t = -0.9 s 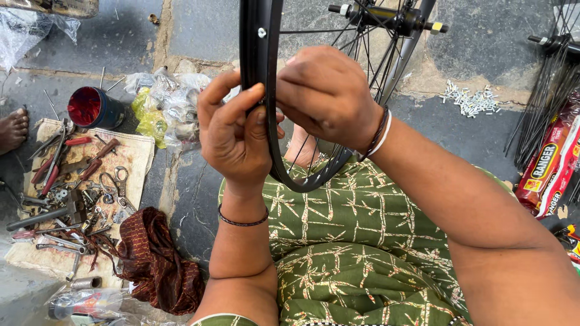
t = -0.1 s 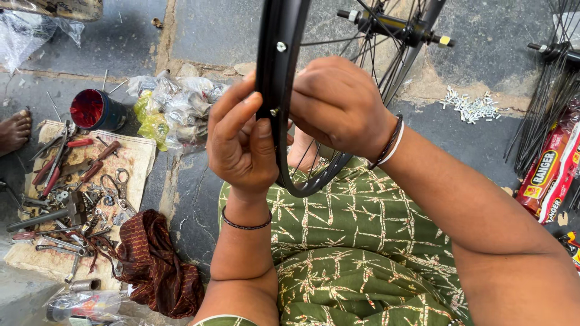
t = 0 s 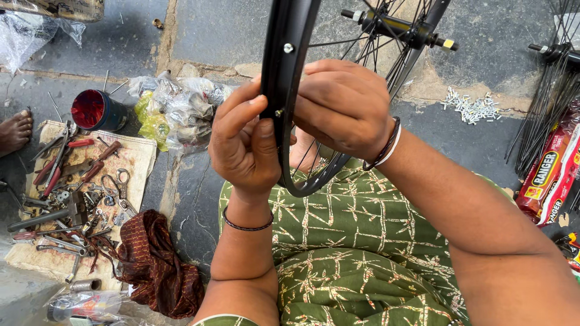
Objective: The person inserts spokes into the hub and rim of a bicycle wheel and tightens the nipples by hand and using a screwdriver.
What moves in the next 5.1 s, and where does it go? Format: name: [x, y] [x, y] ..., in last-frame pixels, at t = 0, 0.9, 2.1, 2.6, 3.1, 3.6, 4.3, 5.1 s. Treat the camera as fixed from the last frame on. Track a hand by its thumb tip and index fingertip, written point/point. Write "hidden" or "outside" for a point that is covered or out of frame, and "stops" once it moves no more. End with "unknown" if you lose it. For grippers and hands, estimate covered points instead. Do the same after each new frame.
black spoked bicycle wheel: [349, 59] [358, 58] [356, 56] [369, 48] [336, 41] [356, 46] [371, 43] [349, 41]
left hand: [266, 121]/[259, 103] [280, 126]/[264, 109] [274, 124]/[255, 108] [267, 129]/[227, 97] [271, 100]/[238, 69] [300, 77]/[251, 41] [319, 94]/[311, 79] [307, 89]/[300, 83]
right hand: [290, 111]/[288, 97] [295, 108]/[303, 106] [301, 111]/[306, 81] [298, 77]/[306, 68] [358, 93]/[368, 74] [366, 104]/[362, 93] [335, 93]/[338, 40] [335, 114]/[324, 111]

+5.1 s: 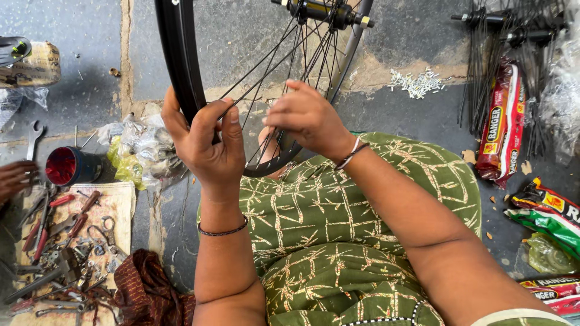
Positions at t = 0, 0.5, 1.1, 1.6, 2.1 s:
black spoked bicycle wheel: [267, 56] [275, 54] [261, 50] [257, 59] [263, 70]
left hand: [234, 107]/[228, 102] [247, 127]/[235, 107] [233, 109]/[234, 80] [231, 124]/[234, 84] [237, 117]/[237, 82]
right hand: [278, 123]/[266, 123] [276, 71]/[269, 70] [256, 83]/[254, 77] [279, 129]/[266, 124] [289, 116]/[280, 120]

